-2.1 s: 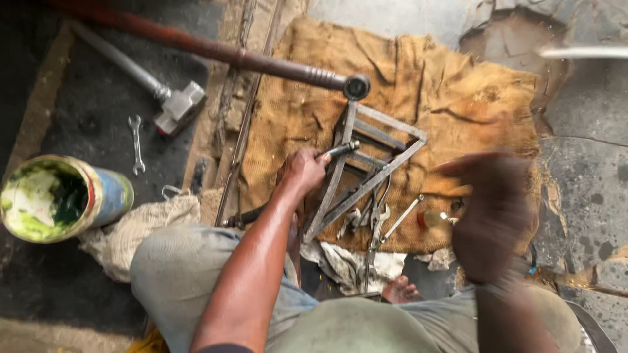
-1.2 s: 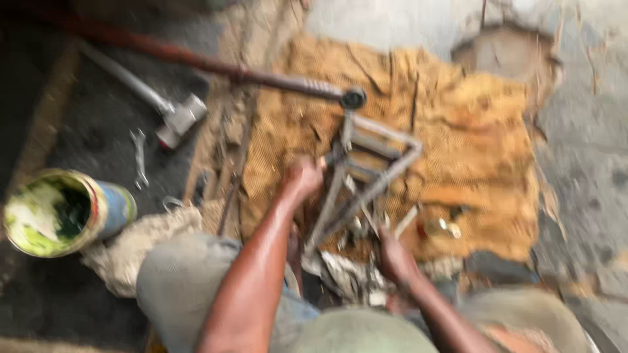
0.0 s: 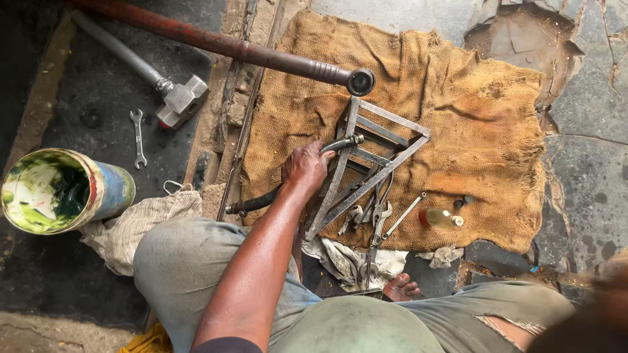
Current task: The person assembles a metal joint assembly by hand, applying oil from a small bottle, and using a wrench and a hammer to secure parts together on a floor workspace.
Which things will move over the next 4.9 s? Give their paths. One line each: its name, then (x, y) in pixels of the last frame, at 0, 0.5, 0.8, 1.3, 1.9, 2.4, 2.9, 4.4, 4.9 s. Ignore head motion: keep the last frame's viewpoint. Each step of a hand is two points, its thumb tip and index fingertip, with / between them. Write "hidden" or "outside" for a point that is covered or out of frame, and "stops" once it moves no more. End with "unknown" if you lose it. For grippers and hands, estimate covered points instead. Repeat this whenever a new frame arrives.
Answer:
black rubber hose with metal end fittings: (292, 179) (298, 174) (310, 167) (307, 176) (299, 169) (288, 171) (287, 183) (285, 166) (343, 175)
large open-ended wrench: (420, 190) (477, 138) (415, 193) (571, 274) (417, 188) (451, 159) (503, 115) (373, 186) (387, 208)
left hand: (331, 154)/(323, 156) (325, 152)/(322, 156) (328, 148)/(320, 159) (324, 155)/(321, 170) (330, 150)/(326, 153) (327, 155)/(318, 166) (314, 171)/(307, 178) (334, 152)/(324, 150) (368, 158)/(365, 147)
right hand: (476, 191)/(457, 186) (445, 177)/(440, 162) (405, 216)/(399, 217) (415, 205)/(412, 206) (408, 220)/(400, 222) (485, 203)/(473, 200) (481, 163)/(470, 168) (387, 212)/(389, 222) (379, 222)/(381, 233)

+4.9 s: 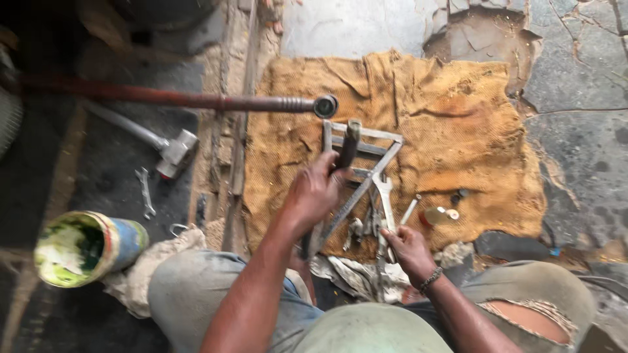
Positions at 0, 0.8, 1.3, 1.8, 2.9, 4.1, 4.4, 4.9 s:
black rubber hose with metal end fittings: (326, 191) (360, 224) (375, 236) (372, 226) (389, 230) (346, 245) (311, 234) (310, 197)
large open-ended wrench: (389, 216) (385, 230) (382, 235) stops
left hand: (343, 172)/(341, 163) (366, 187)/(365, 190) (356, 174)/(368, 155) (348, 166)/(357, 161) (361, 175)/(385, 185) (356, 216)/(366, 235) (371, 215)/(350, 218) (329, 178)/(312, 186)
right hand: (383, 231)/(387, 241) (378, 232)/(386, 234) (364, 246)/(363, 249) (358, 232)/(365, 240) (383, 225)/(387, 221) (325, 263)/(328, 239) (416, 200)/(411, 201) (378, 221)/(379, 219)

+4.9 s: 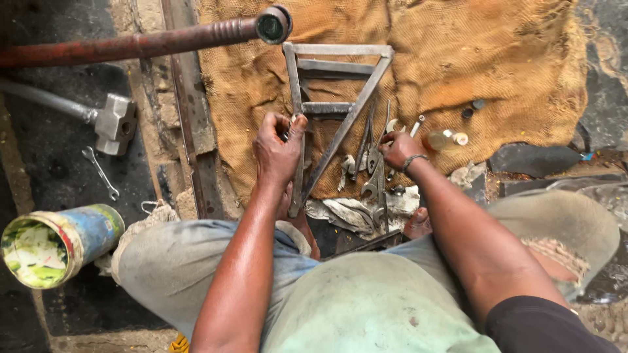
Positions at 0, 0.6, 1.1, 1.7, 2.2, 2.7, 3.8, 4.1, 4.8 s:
black rubber hose with metal end fittings: (287, 147) (301, 143) (299, 151) (269, 167) (268, 166) (272, 144) (273, 135) (270, 127) (274, 125)
metal pliers: (374, 147) (390, 130) (371, 128) (340, 168) (321, 171) (334, 178) (302, 112) (304, 98) (332, 134)
left hand: (306, 119)/(288, 131) (323, 145)/(298, 138) (310, 148)/(306, 139) (316, 142)/(312, 145) (314, 148)/(315, 149) (290, 131)/(260, 129) (289, 134)/(282, 137) (286, 129)/(283, 132) (286, 119)/(268, 125)
right hand: (380, 148)/(382, 144) (389, 143)/(391, 152) (393, 139)/(387, 130) (377, 141)/(375, 140) (366, 149)/(360, 144) (362, 171)/(364, 172) (347, 152)/(351, 151) (344, 152)/(350, 147) (358, 160)/(358, 154)

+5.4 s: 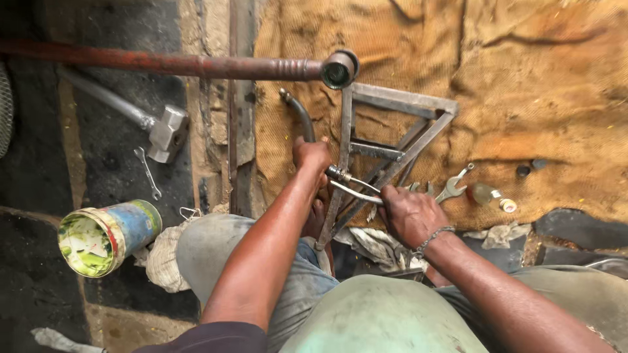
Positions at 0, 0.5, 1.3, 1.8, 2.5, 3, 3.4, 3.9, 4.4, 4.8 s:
black rubber hose with metal end fittings: (310, 140) (304, 130) (304, 162) (259, 171) (305, 178) (337, 191) (305, 187) (307, 184) (310, 180) (317, 192)
metal pliers: (368, 193) (366, 189) (393, 230) (393, 241) (454, 227) (453, 195) (444, 175) (450, 162) (516, 225) (446, 246)
left hand: (322, 145)/(309, 142) (321, 130)/(304, 124) (315, 171)/(322, 163) (269, 197)/(296, 190) (338, 188)/(315, 178) (381, 212)/(386, 194) (354, 185)/(361, 156) (364, 182)/(368, 157) (373, 182)/(371, 162) (371, 188)/(375, 166)
right hand: (381, 205)/(389, 201) (378, 200)/(379, 192) (379, 243)/(372, 234) (365, 264)/(366, 245) (414, 245)/(416, 232) (431, 195)/(431, 197) (433, 181)/(435, 178) (444, 168)/(449, 160) (516, 233)/(550, 211) (421, 260)/(417, 238)

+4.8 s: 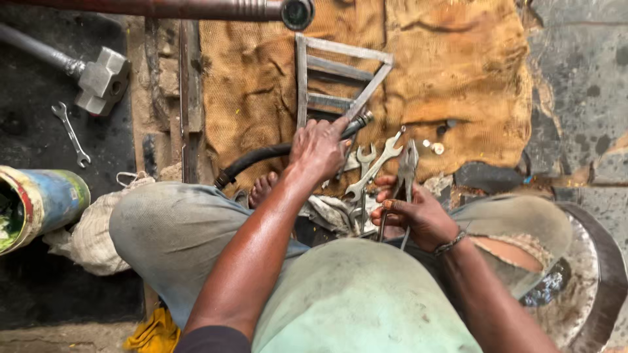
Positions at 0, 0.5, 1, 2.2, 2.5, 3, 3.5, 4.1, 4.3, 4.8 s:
black rubber hose with metal end fittings: (289, 149) (291, 151) (290, 151) (287, 154) (303, 170) (297, 151) (300, 143) (310, 163) (305, 161) (305, 185)
metal pliers: (404, 186) (385, 172) (378, 164) (380, 178) (382, 180) (385, 178) (392, 164) hidden hidden hidden
left hand: (339, 143)/(343, 126) (350, 144)/(347, 126) (351, 140)/(344, 132) (358, 161)/(356, 150) (369, 159)/(358, 157) (339, 121)/(334, 115) (335, 113)/(329, 112) (369, 156)/(360, 155) (359, 157)/(357, 157) (363, 187)/(357, 181)
right hand: (385, 200)/(380, 185) (389, 204)/(385, 188) (389, 197)/(391, 188) (384, 200)/(378, 181) (372, 195)/(371, 189) (375, 186)/(372, 187) (392, 165)/(388, 170) (387, 172)/(385, 160) (379, 174)/(389, 167) (381, 174)/(380, 159)

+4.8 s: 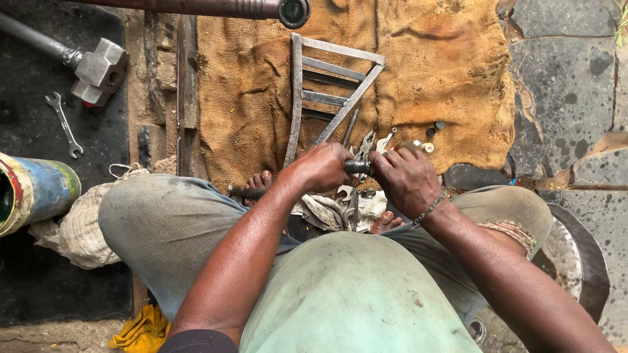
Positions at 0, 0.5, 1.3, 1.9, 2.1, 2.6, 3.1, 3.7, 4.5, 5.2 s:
black rubber hose with metal end fittings: (299, 181) (301, 157) (298, 164) (295, 162) (294, 164) (295, 163) (297, 162) (298, 161) (297, 157) (299, 155)
left hand: (356, 185)/(350, 179) (349, 165)/(349, 168) (353, 176)/(355, 174) (351, 172)/(349, 175) (352, 173)/(351, 176) (351, 171)/(351, 173) (353, 169)/(352, 171) (354, 164)/(353, 169) (352, 160)/(353, 163) (351, 160)/(351, 163)
right hand: (374, 172)/(374, 157) (362, 182)/(361, 203) (360, 190)/(378, 188) (363, 190)/(374, 199) (360, 194)/(374, 185) (366, 183)/(366, 199) (369, 181)/(365, 197) (369, 177)/(366, 188) (371, 169)/(361, 195) (373, 172)/(372, 189)

